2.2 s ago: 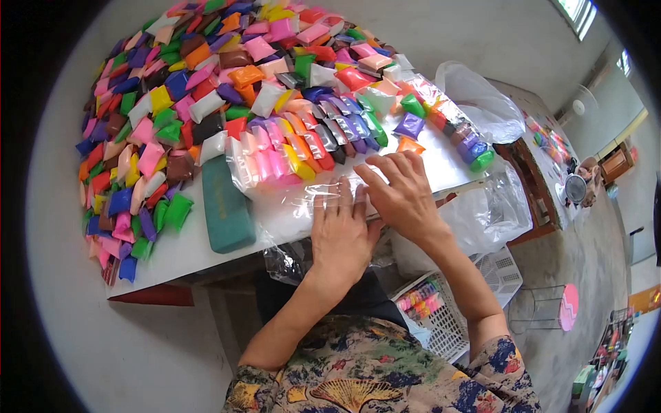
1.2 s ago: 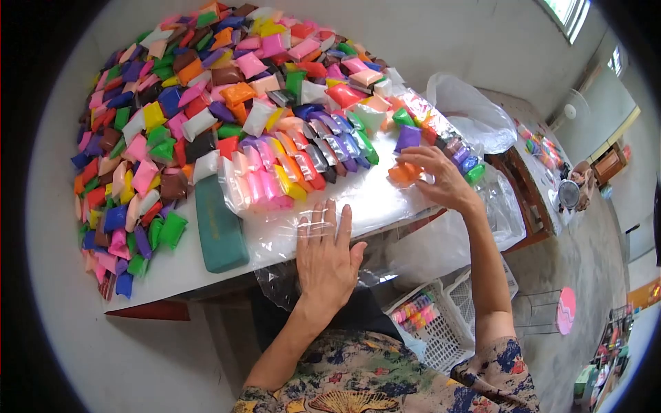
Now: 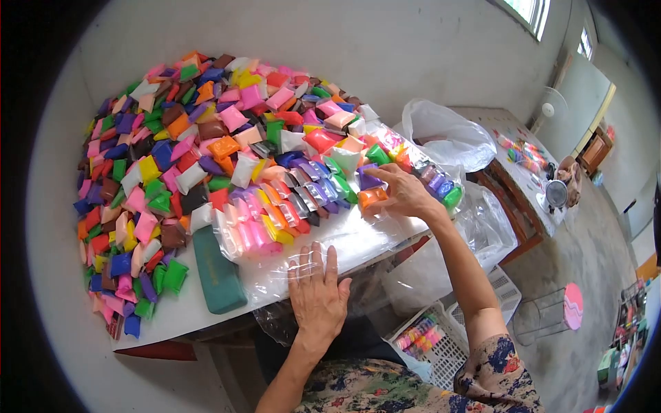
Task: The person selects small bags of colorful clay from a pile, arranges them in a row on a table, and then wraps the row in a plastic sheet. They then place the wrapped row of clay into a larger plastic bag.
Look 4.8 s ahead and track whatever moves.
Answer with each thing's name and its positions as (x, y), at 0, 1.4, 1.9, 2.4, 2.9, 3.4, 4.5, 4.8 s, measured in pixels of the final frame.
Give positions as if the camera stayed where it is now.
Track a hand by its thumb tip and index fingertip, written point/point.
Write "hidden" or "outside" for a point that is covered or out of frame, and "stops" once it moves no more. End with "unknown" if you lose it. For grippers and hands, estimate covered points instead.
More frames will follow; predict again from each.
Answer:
orange clay packet: (372, 197) (371, 198) (366, 158) (319, 137) stops
purple clay packet: (370, 177) (362, 183) (349, 140) hidden hidden hidden hidden hidden
left hand: (348, 280)/(331, 247) (348, 282)/(330, 249) (348, 281)/(330, 249) (346, 275)/(328, 245) (333, 277)/(316, 247) (299, 277)/(270, 260) (351, 266)/(346, 238) (352, 266)/(346, 239)
right hand: (368, 214)/(367, 172) (367, 201)/(369, 178) (355, 162)/(361, 139) (358, 214)/(354, 208) (349, 252)/(356, 225) (346, 250)/(357, 219) (330, 197)/(340, 177) (335, 193)/(340, 173)

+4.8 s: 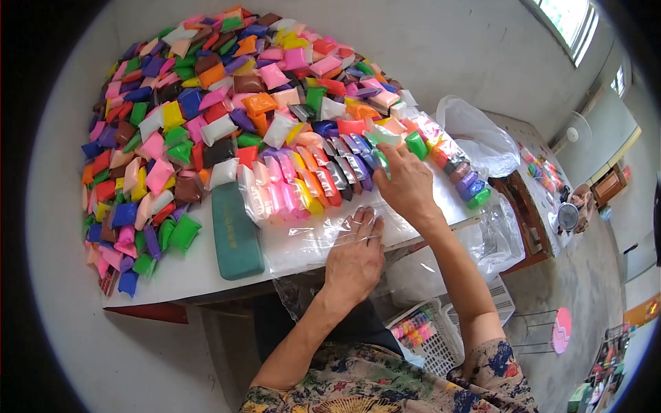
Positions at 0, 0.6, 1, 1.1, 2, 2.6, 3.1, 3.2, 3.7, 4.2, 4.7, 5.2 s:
clear plastic bag: (341, 243) (341, 245) (345, 245) (346, 246) (350, 244) (348, 243) (353, 241) (352, 241) (355, 240) (351, 238) (350, 237) (346, 239)
blue and green clay packets: (377, 162) (410, 158) (409, 249) (409, 236) (408, 212) (403, 210) (408, 208) (410, 209) (414, 211) (413, 207) stops
left hand: (380, 247)/(379, 219) (379, 248)/(388, 212) (381, 247)/(390, 205) (380, 247)/(387, 205) (381, 249)/(385, 215) (392, 221)/(388, 201) (399, 224)/(395, 200) (400, 226)/(396, 202) (387, 230)/(394, 206) (381, 230)/(387, 199) (370, 233)/(371, 199) (372, 243)/(373, 213)
right hand: (374, 170)/(382, 151) (410, 161)/(426, 155) (411, 254)/(428, 237) (408, 244)/(424, 229) (401, 215)/(423, 220) (394, 226)/(415, 215) (426, 210)/(427, 198) (425, 208)/(427, 203) (407, 230)/(429, 228) (404, 217)/(423, 221) (400, 210)/(422, 222) (400, 222)/(424, 229)

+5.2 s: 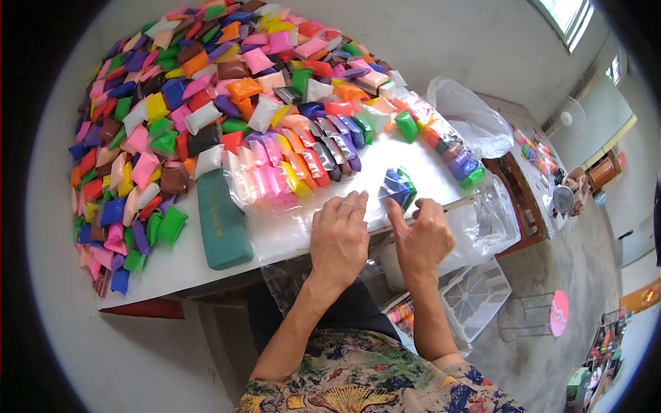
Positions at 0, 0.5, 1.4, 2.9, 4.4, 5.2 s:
brown and purple clay packets: (345, 154) (345, 154) (347, 152) (381, 191) (375, 193) (375, 193)
red and black clay packets: (323, 163) (323, 163) (323, 163) (323, 163) (362, 152) (363, 216)
left hand: (363, 226)/(363, 194) (364, 229)/(364, 205) (363, 231)/(363, 204) (360, 232)/(363, 194) (361, 233)/(365, 202) (339, 226)/(339, 185)
right hand: (392, 203)/(417, 209) (336, 148)/(369, 149) (351, 152)/(366, 150) (377, 215)/(397, 207) (363, 152)/(384, 140) (360, 226)/(386, 204)

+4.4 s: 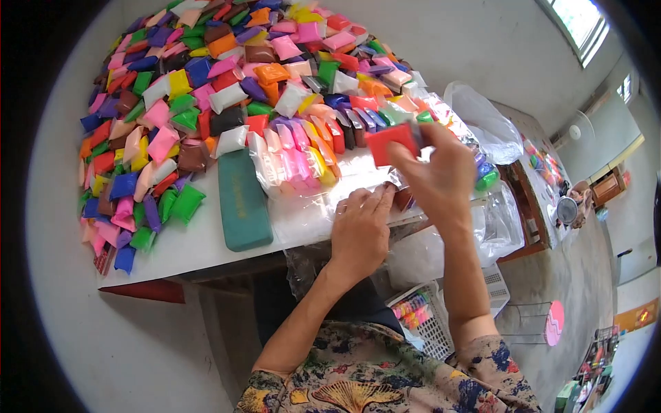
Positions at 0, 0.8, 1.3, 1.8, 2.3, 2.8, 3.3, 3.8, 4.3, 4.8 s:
red and black clay packets: (395, 144) (388, 206) (382, 193) (384, 184) stops
yellow and orange clay packets: (324, 164) (324, 164) (324, 164) (324, 164) (324, 164) (324, 164) (324, 157) (409, 211) (373, 208) (364, 193)
left hand: (382, 223)/(388, 193) (363, 215)/(366, 174) (362, 215)/(358, 184) (370, 210)/(369, 187) (374, 214)/(368, 186) (374, 221)/(376, 205) (374, 220)/(374, 207) (367, 224)/(370, 189) (352, 212)/(346, 177) (345, 215)/(345, 195)
right hand: (396, 143)/(415, 135) (384, 216)/(411, 196) (377, 205)/(400, 204) (383, 205)/(399, 199) (393, 214)/(407, 207) (307, 168)/(340, 157) (322, 167)/(341, 162) (411, 224)/(422, 204) (372, 221)/(390, 202) (360, 211)/(380, 201)

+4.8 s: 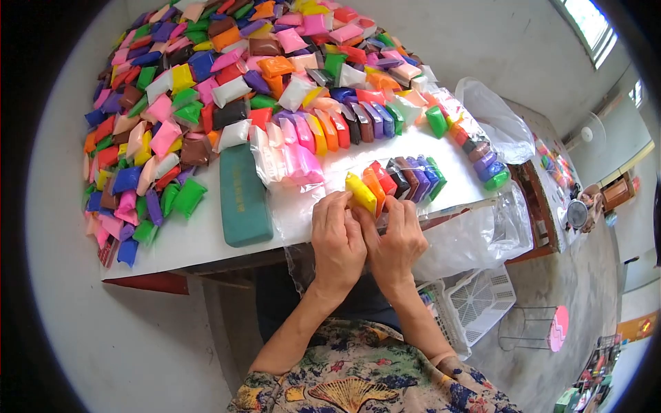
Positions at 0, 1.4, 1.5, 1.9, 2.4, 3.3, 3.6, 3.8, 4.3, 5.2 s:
clear plastic bag: (356, 206) (342, 207) (344, 207) (344, 207) (349, 208) stops
two pink clay packets: (302, 164) (299, 160) (299, 161) (300, 159) (387, 216) (346, 207) (340, 200) (335, 186) (329, 184) (329, 184)
left hand: (347, 212)/(348, 191) (363, 224)/(362, 209) (363, 226)/(365, 206) (371, 223)/(368, 199) (342, 225)/(340, 174) (333, 227)/(326, 197) (332, 225)/(326, 199) (334, 222)/(328, 195) (338, 220)/(325, 192) (353, 229)/(350, 207)
right hand: (362, 209)/(384, 199) (295, 162)/(322, 160) (297, 164)/(319, 161) (301, 167)/(322, 162) (384, 222)/(403, 200) (345, 216)/(368, 198) (349, 227)/(369, 209) (352, 213)/(363, 200) (355, 217)/(365, 204) (264, 167)/(290, 159)

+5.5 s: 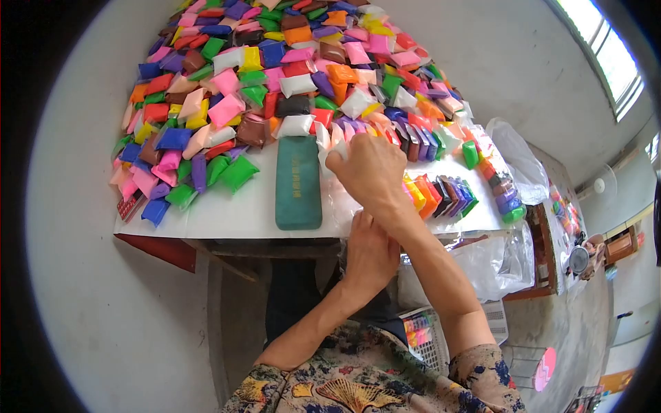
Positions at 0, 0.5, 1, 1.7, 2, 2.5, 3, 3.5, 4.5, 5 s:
white and peach clay packets: (336, 158) (404, 216) (387, 222) (373, 206) (372, 200) (369, 199) (365, 191) (363, 189) (372, 189) (370, 189)
left hand: (392, 229)/(397, 211) (375, 228)/(375, 186) (368, 231)/(361, 190) (382, 272)/(368, 223) (336, 264)/(320, 247) (356, 256)/(345, 258) (348, 260)/(349, 266) (341, 251)/(332, 243) (356, 211)/(355, 163) (351, 212)/(349, 170)
right hand: (333, 157)/(355, 159) (412, 215)/(416, 201) (386, 233)/(405, 216) (371, 223)/(392, 204) (370, 214)/(391, 200) (367, 212)/(386, 205) (363, 206)/(382, 205) (370, 219)/(389, 211) (433, 224)/(449, 210) (490, 198)/(484, 192)

